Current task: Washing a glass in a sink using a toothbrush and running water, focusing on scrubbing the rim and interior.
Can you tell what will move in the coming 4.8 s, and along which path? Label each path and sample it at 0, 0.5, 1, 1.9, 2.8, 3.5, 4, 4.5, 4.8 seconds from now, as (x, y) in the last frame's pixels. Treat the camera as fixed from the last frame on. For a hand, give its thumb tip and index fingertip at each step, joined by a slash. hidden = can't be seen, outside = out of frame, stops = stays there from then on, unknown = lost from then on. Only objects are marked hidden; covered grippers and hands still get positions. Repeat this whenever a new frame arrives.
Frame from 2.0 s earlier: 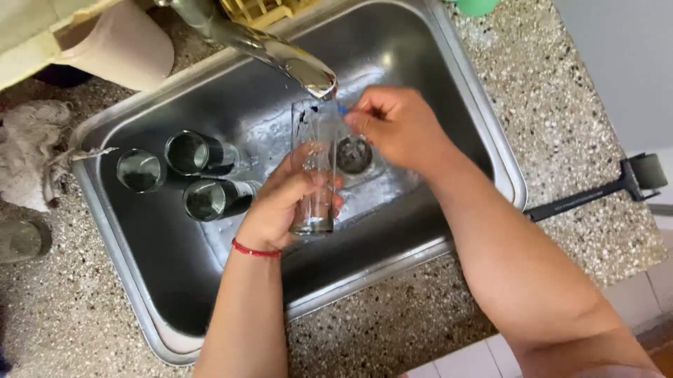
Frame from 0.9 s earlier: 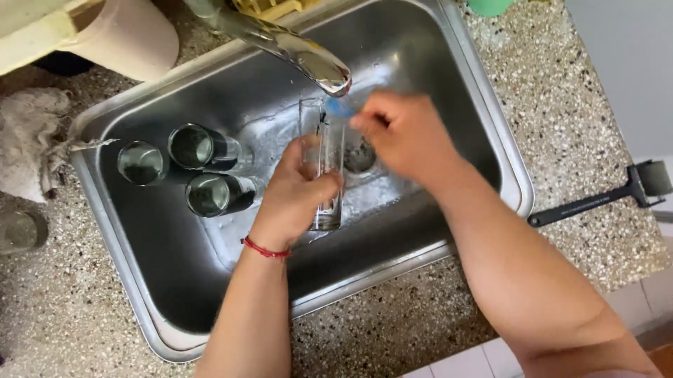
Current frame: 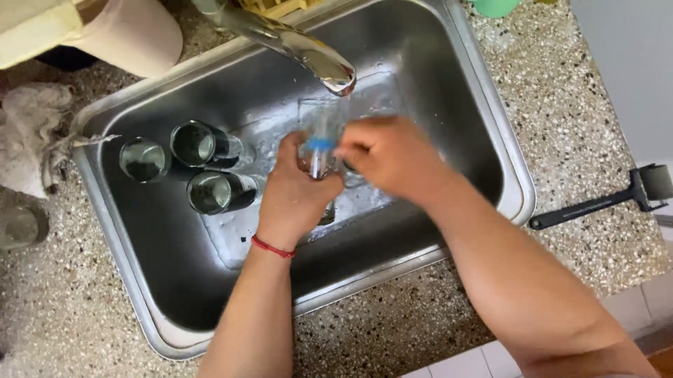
tall clear drinking glass: (319, 161) (322, 163) (326, 165) (320, 159) (324, 160) (322, 134) (346, 113) (339, 127) (338, 154)
blue and yellow toothbrush: (330, 146) (354, 120) (340, 114) (362, 107) (367, 101) (365, 113) (404, 130) (389, 99) (391, 114)
left hand: (340, 179)/(308, 140) (337, 180)/(312, 141) (342, 184)/(328, 150) (335, 183)/(326, 145) (344, 178)/(324, 137) (342, 168)/(304, 112) (343, 163)/(330, 129) (343, 176)/(321, 131) (350, 201)/(354, 145)
right hand: (337, 153)/(349, 161) (369, 124)/(347, 107) (354, 121)/(347, 128) (368, 112)/(347, 96) (356, 102)/(386, 128) (328, 134)/(347, 131) (375, 62)/(368, 90) (345, 130)/(370, 113) (353, 120)/(364, 112)

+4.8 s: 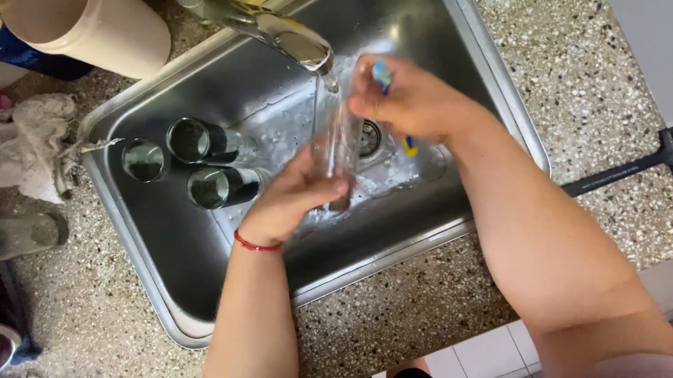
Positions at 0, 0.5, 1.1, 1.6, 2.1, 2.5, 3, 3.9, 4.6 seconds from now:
tall clear drinking glass: (335, 141) (344, 167) (320, 189) (316, 193) (314, 195) (314, 193) (234, 223) (45, 291) (27, 225)
blue and yellow toothbrush: (389, 94) (409, 122) (409, 144) (426, 144) (416, 142) (382, 159) (348, 196) (359, 196) (346, 160)
left hand: (348, 188)/(351, 130) (348, 196)/(346, 156) (342, 275)/(259, 215) (325, 263)/(252, 208) (319, 253)/(267, 216) (359, 233)/(291, 179) (239, 215)/(185, 234) (119, 261)/(40, 289) (92, 208)/(28, 229)
right hand: (348, 103)/(361, 95) (358, 121)/(362, 138) (381, 152)/(367, 144) (391, 164)/(369, 154) (372, 169)/(359, 156) (350, 190)/(329, 162) (315, 245)/(278, 184) (309, 212)/(282, 185) (344, 188)/(336, 178)

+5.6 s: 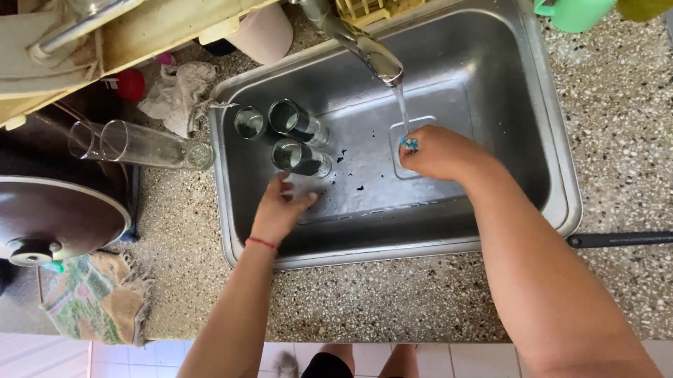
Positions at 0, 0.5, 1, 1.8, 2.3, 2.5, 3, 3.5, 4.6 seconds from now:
blue and yellow toothbrush: (411, 146) (404, 149) (434, 141) (448, 123) (453, 84) (445, 87) (447, 155) (437, 143) (442, 124)
tall glass with black coating: (301, 159) (303, 156) (381, 147) (415, 127) (422, 96) (415, 100) (399, 125) (409, 121) (427, 112)
left hand: (314, 197)/(288, 174) (323, 177)/(302, 175) (390, 178)/(359, 164) (406, 138)/(409, 132) (430, 141)/(400, 108) (425, 129)/(400, 119) (380, 110)/(386, 116) (406, 137)/(403, 117) (402, 121)/(404, 103)
right hand: (402, 162)/(410, 167) (392, 169)/(395, 172) (395, 110)/(393, 114) (423, 71)/(425, 102) (437, 64)/(448, 114) (419, 75)/(428, 104) (418, 103)/(412, 108) (423, 74)/(430, 66) (437, 59)/(436, 75)

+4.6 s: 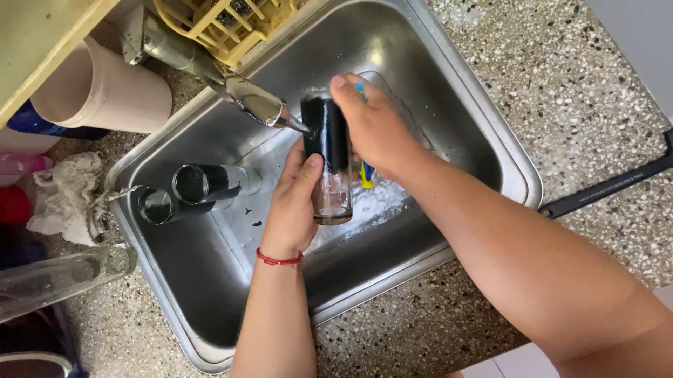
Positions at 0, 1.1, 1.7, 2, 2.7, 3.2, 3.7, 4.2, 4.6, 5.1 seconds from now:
blue and yellow toothbrush: (364, 140) (338, 122) (339, 122) (360, 135) (356, 150) (362, 154) (360, 151) (356, 147) (346, 119) (335, 132)
left hand: (318, 155)/(317, 130) (290, 146)/(294, 131) (306, 138)/(287, 121) (317, 162)/(287, 136) (334, 168)/(285, 118) (315, 170)/(301, 119) (316, 166)/(293, 135) (299, 145)/(307, 125) (332, 154)/(298, 120) (311, 153)/(304, 128)
right hand: (327, 78)/(339, 88) (316, 103)/(312, 92) (305, 115)/(315, 98) (335, 89)/(325, 100) (300, 113)/(313, 81) (332, 92)/(324, 96) (327, 85)/(317, 89) (314, 106)/(319, 113) (308, 119)/(330, 127) (312, 144)/(307, 101)

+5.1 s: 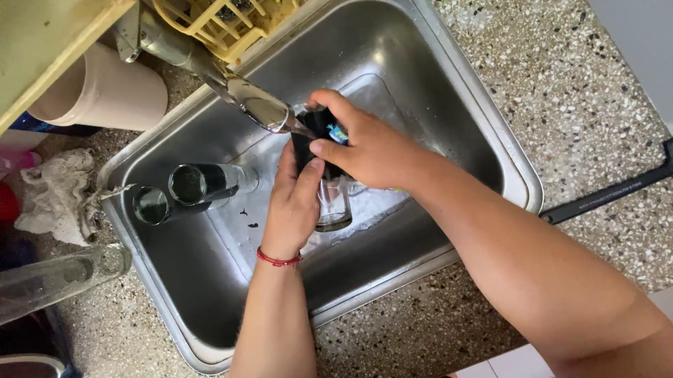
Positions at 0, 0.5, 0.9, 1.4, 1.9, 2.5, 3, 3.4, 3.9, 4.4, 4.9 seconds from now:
blue and yellow toothbrush: (339, 134) (345, 128) (338, 133) (336, 139) (348, 137) (382, 191) (342, 144) (352, 137) (352, 141) (360, 138) (373, 177)
tall glass with black coating: (323, 170) (321, 173) (323, 174) (317, 156) (337, 150) (328, 166) (322, 155) (335, 141) (334, 149) (340, 146) (334, 166)
left hand: (314, 155)/(306, 128) (324, 151)/(314, 136) (328, 161)/(324, 145) (330, 165)/(306, 130) (323, 185)/(297, 124) (322, 180)/(331, 148) (332, 171)/(315, 135) (309, 165)/(304, 124) (306, 153)/(300, 115) (319, 154)/(307, 114) (328, 155)/(316, 133)
right hand: (316, 146)/(310, 101) (310, 123)/(326, 128) (299, 147)/(331, 146) (304, 177)/(289, 98) (306, 168)/(310, 129) (333, 112)/(323, 101) (307, 175)/(313, 109) (307, 156)/(333, 93) (304, 160)/(327, 100) (311, 162)/(329, 97) (326, 112)/(342, 88)

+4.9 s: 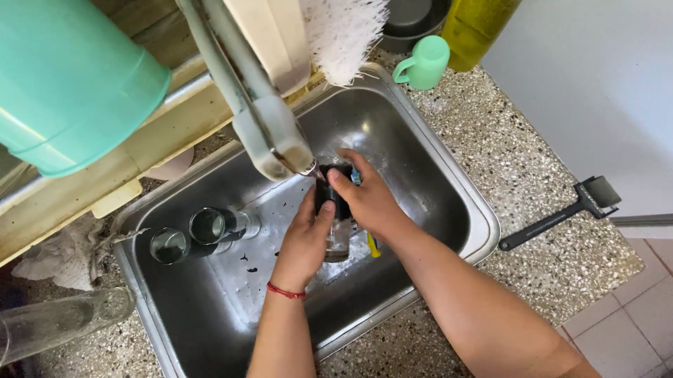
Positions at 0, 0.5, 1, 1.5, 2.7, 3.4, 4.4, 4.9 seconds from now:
tall glass with black coating: (333, 208) (326, 214) (327, 208) (331, 205) (335, 210) (334, 189) (331, 212) (318, 231)
left hand: (330, 198)/(316, 184) (322, 200)/(305, 179) (219, 157)/(202, 119) (325, 203)/(312, 180) (328, 209)/(311, 181) (311, 214)/(305, 185) (281, 200)/(235, 170) (304, 233)/(319, 214)
right hand: (329, 165)/(338, 149) (319, 180)/(329, 160) (302, 204)/(321, 168) (323, 160)/(329, 177) (333, 156)/(340, 161) (362, 150)/(352, 172) (313, 175)/(328, 161) (329, 179)/(336, 205)

